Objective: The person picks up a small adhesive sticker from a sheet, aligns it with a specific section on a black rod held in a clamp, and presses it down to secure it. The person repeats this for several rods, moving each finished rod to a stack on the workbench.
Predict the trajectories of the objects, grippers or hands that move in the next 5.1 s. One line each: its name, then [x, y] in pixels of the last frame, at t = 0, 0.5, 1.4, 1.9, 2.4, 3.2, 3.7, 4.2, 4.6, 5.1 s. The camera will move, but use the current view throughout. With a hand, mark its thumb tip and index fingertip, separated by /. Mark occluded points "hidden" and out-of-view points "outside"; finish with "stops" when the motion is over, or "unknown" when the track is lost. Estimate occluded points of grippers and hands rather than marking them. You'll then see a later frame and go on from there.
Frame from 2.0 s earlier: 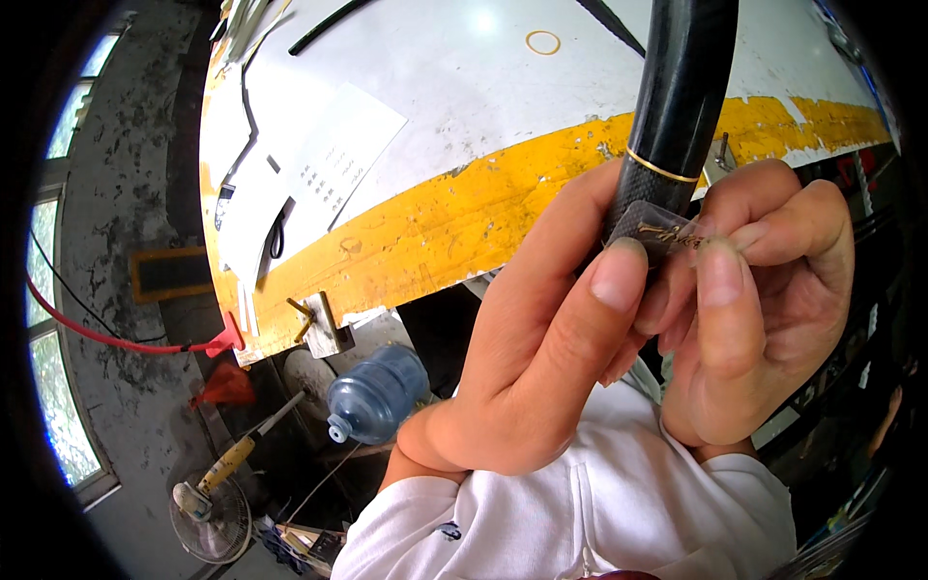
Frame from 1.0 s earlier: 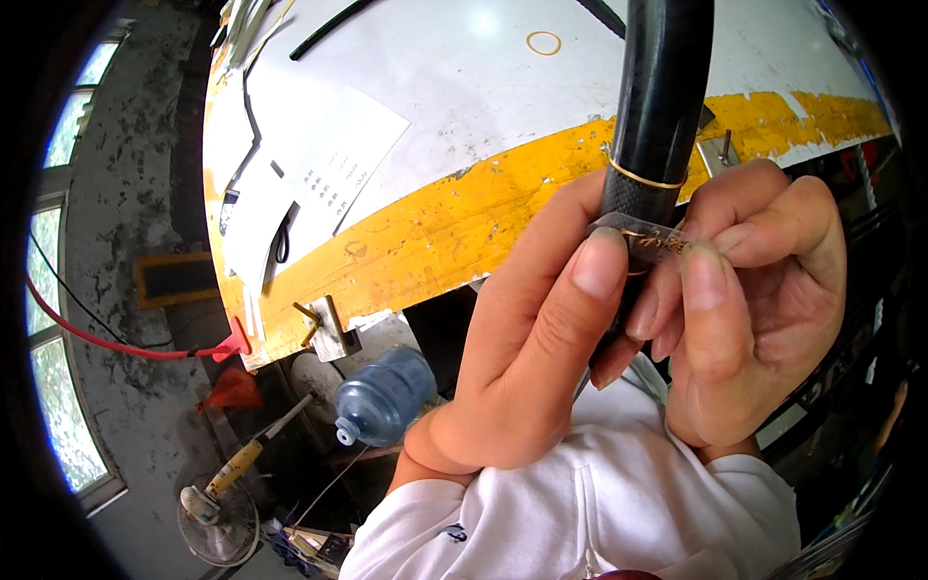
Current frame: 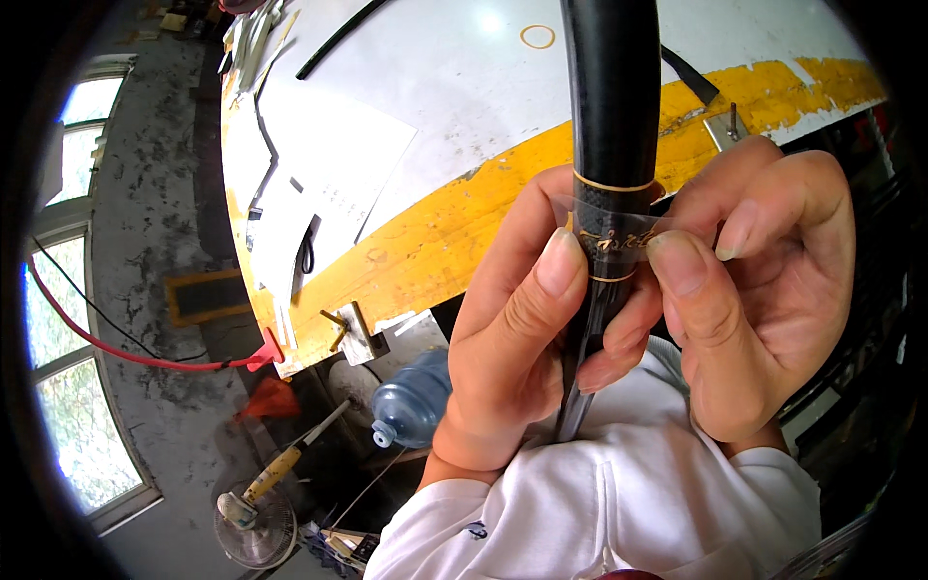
black rod with gold bands: [615, 152] [609, 172] [636, 152] [666, 168] [654, 179] [680, 193] [771, 203] hidden outside [571, 164]
clear sticker with gold script: [610, 235] [602, 253] [625, 218] [642, 231] [649, 233] [659, 236] hidden hidden hidden hidden
left hand: [520, 226]/[638, 185] [514, 231]/[624, 199] [586, 273]/[668, 234] [605, 281]/[687, 230] [658, 300]/[637, 261] [654, 295]/[660, 266] [686, 309]/[665, 247] [661, 309]/[670, 257] [614, 255]/[600, 173] [502, 226]/[485, 212]
right hand: [661, 248]/[745, 230] [663, 253]/[753, 241] [729, 193]/[611, 169] [682, 233]/[622, 184] [608, 252]/[609, 179] [670, 253]/[606, 104] unknown

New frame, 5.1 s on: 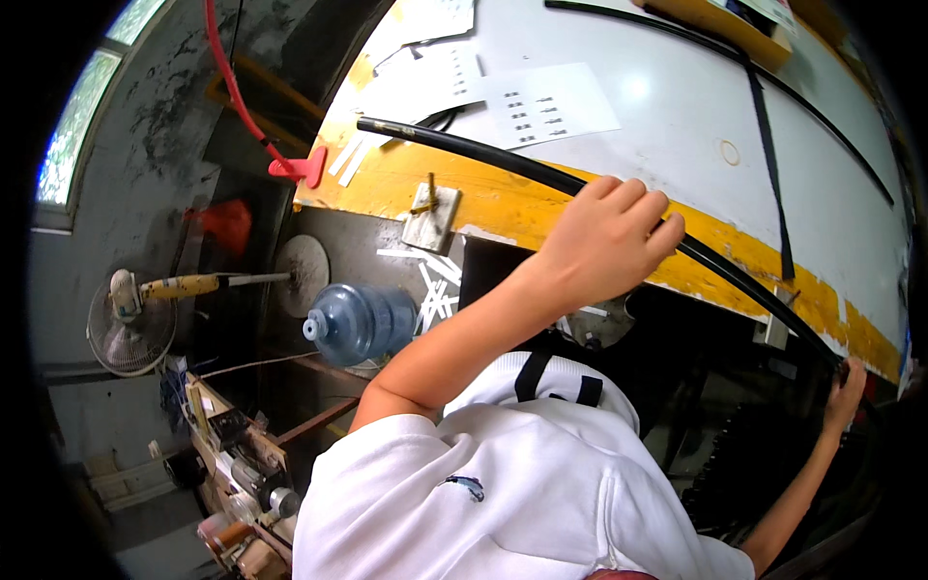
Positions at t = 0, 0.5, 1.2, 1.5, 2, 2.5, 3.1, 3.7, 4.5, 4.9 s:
black rod with gold bands: [682, 242] [647, 245] [634, 258] [624, 255] [577, 215] stops
white sticker sheet: [548, 104] [548, 104] [548, 104] [548, 104] [548, 104] [541, 108] [559, 123] [555, 121] stops
clear sticker with two gold characters: [512, 94] [512, 94] [512, 94] [512, 94] [512, 94] [512, 94] [512, 94] [512, 94] [541, 101] [536, 95]
left hand: [658, 242]/[664, 225] [611, 241]/[622, 224] [595, 253]/[604, 231] [602, 258]/[606, 237] [596, 246]/[575, 187] [571, 207]/[540, 156] [574, 216]/[547, 160] [575, 213]/[550, 158] [566, 210]/[549, 156] [563, 203]/[548, 155]
right hand: [841, 370]/[849, 359] [813, 334]/[816, 314] [818, 338]/[821, 314] [822, 313]/[823, 289] [636, 162]/[613, 137] [608, 140]/[596, 118] [551, 116]/[551, 97] [560, 111]/[560, 105] [565, 106]/[571, 103] [558, 92]/[562, 99]

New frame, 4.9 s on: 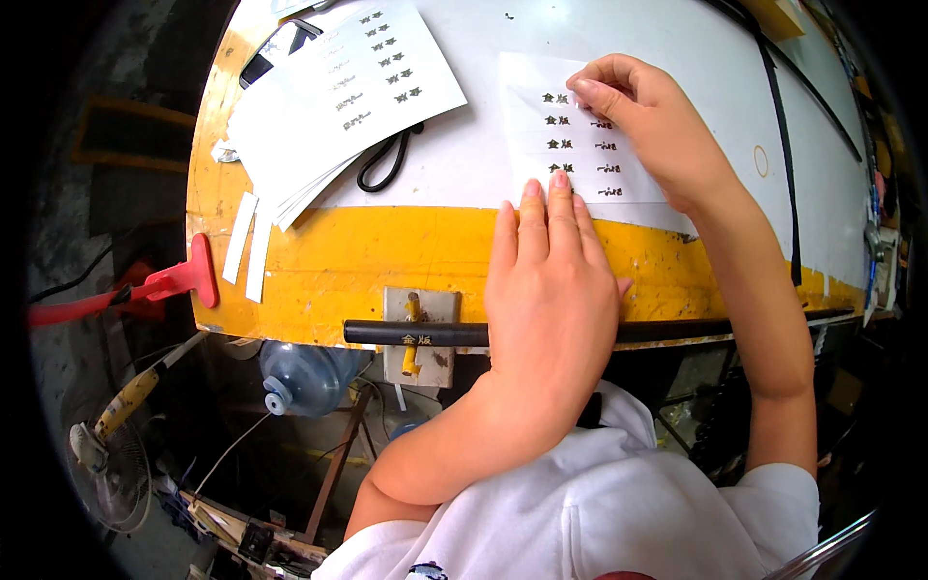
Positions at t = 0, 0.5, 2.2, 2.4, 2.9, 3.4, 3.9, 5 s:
white sticker sheet: [574, 130] [602, 183] stops
clear sticker with two gold characters: [555, 99] [626, 286] [426, 351] [432, 337] [440, 336] stops
left hand: [602, 273]/[576, 200] [605, 339]/[536, 240] [427, 350]/[400, 363] [416, 334]/[391, 349] stops
right hand: [580, 85]/[575, 90] [660, 239]/[664, 209] [506, 344]/[500, 326] [498, 342]/[494, 321] [503, 345]/[495, 318] [498, 345]/[490, 314] stops

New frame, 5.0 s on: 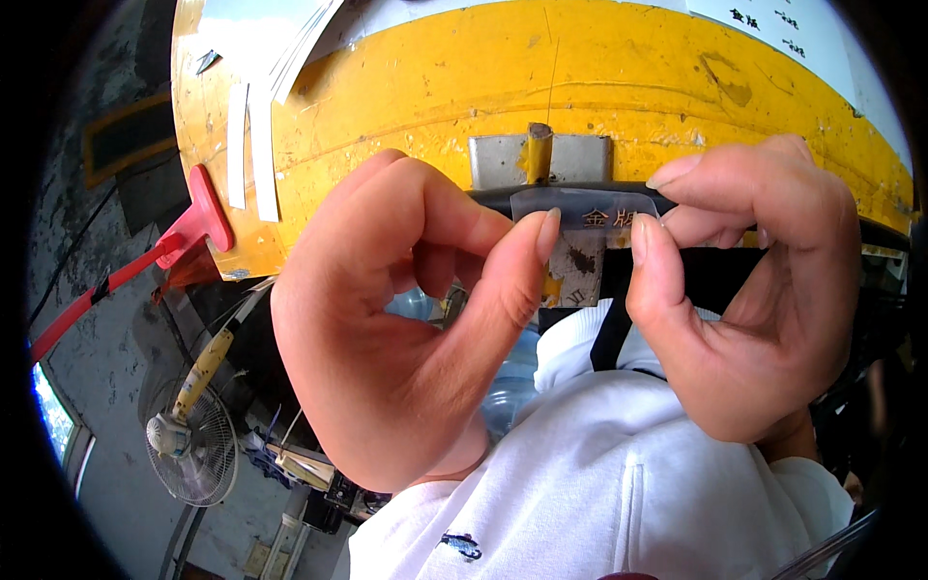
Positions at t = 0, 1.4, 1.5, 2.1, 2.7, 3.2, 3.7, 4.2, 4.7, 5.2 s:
black rod with gold bands: [660, 200] [660, 200] [660, 200] [815, 293] hidden hidden hidden hidden hidden hidden
clear sticker with two gold characters: [593, 213] [588, 199] [614, 197] [653, 292] [866, 392] hidden hidden hidden hidden hidden
left hand: [525, 232]/[482, 259] [535, 218]/[491, 251] [535, 211]/[493, 245] [560, 268]/[472, 207] [798, 477]/[790, 449] [872, 461]/[873, 425] [875, 453]/[870, 434] unknown
right hand: [663, 235]/[680, 170] [686, 279]/[631, 194] [659, 276]/[596, 195] [823, 278]/[839, 232] unknown

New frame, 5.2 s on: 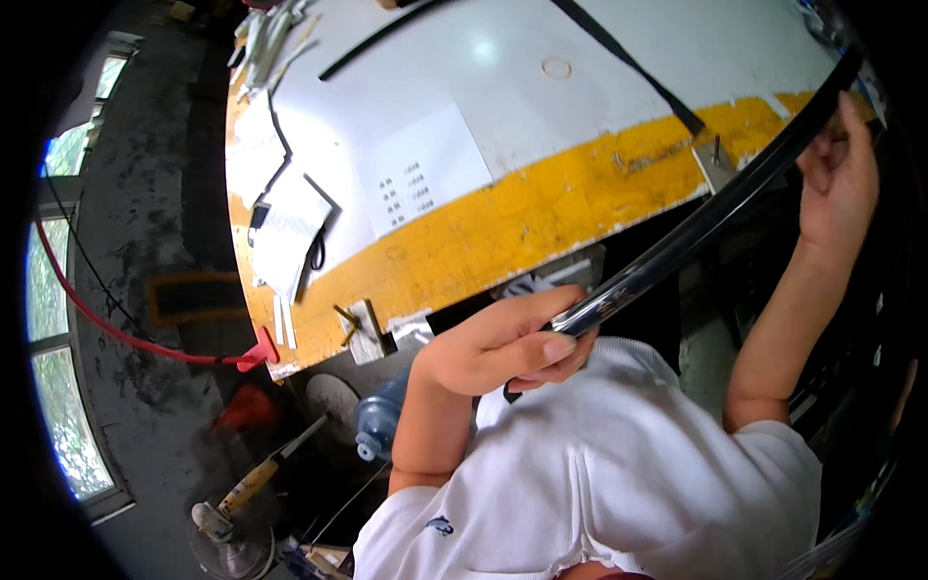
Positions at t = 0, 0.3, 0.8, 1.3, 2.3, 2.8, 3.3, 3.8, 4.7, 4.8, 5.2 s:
black rod with gold bands: [742, 191] [688, 110] [571, 27] [516, 4] outside stops
clear sticker with two gold characters: [602, 302] [542, 232] hidden hidden hidden hidden hidden hidden hidden hidden hidden
bundle of black rods: hidden hidden hidden hidden [840, 390] [840, 390] [840, 385] [844, 376] [854, 395] [859, 387] [889, 326]
left hand: [565, 346]/[569, 362] [499, 263]/[505, 283] [350, 271]/[344, 253] [340, 305]/[343, 299] [591, 283]/[576, 278] [693, 316]/[677, 318] [746, 327]/[730, 329] [747, 343]/[734, 337] [775, 439]/[790, 392] [773, 445]/[792, 384] [784, 441]/[813, 348]
right hand: [846, 97]/[819, 97] [731, 31]/[732, 59] outside/[570, 14] outside [832, 333]/[836, 339] [803, 387]/[818, 420] [804, 391]/[822, 413] [805, 394]/[817, 402] [810, 414]/[807, 404] [812, 410]/[809, 395] [829, 352]/[828, 329]

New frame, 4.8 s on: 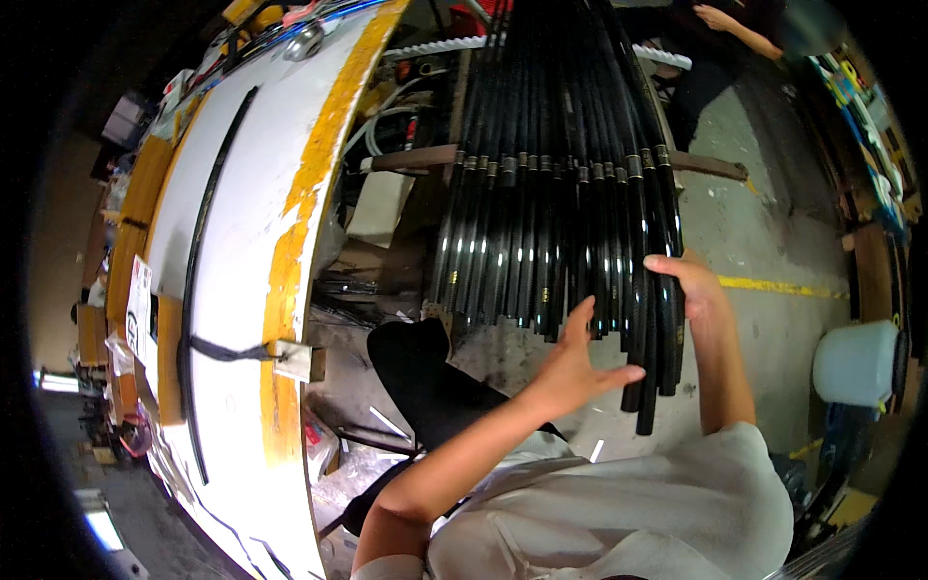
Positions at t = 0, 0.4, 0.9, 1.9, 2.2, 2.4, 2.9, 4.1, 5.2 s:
black rod with gold bands: [193, 275] [193, 275] [193, 275] [193, 275] [193, 275] [193, 275] [193, 275] [230, 308] [177, 315]
black rod: [187, 275] [187, 275] [187, 275] [187, 275] [187, 275] [187, 275] [187, 275] [224, 307] [172, 314]
bundle of black rods: [648, 162] [454, 164] [196, 396] [221, 426] [235, 448] [235, 453] [243, 452] [245, 439] [245, 439]
left hand: [635, 374]/[586, 298] [561, 427]/[468, 327] [315, 547]/[239, 493] [284, 563]/[243, 524] [284, 548]/[256, 509] [281, 540]/[253, 504] [256, 509]/[251, 496] [214, 442]/[199, 432] [169, 455]/[161, 450]
right hand: [648, 263]/[638, 249] [490, 293]/[484, 265] [245, 471]/[248, 435] [252, 510]/[257, 491] [264, 502]/[265, 494] [273, 505]/[275, 505] [276, 521]/[276, 522] [186, 352]/[210, 390] [235, 313]/[243, 340]

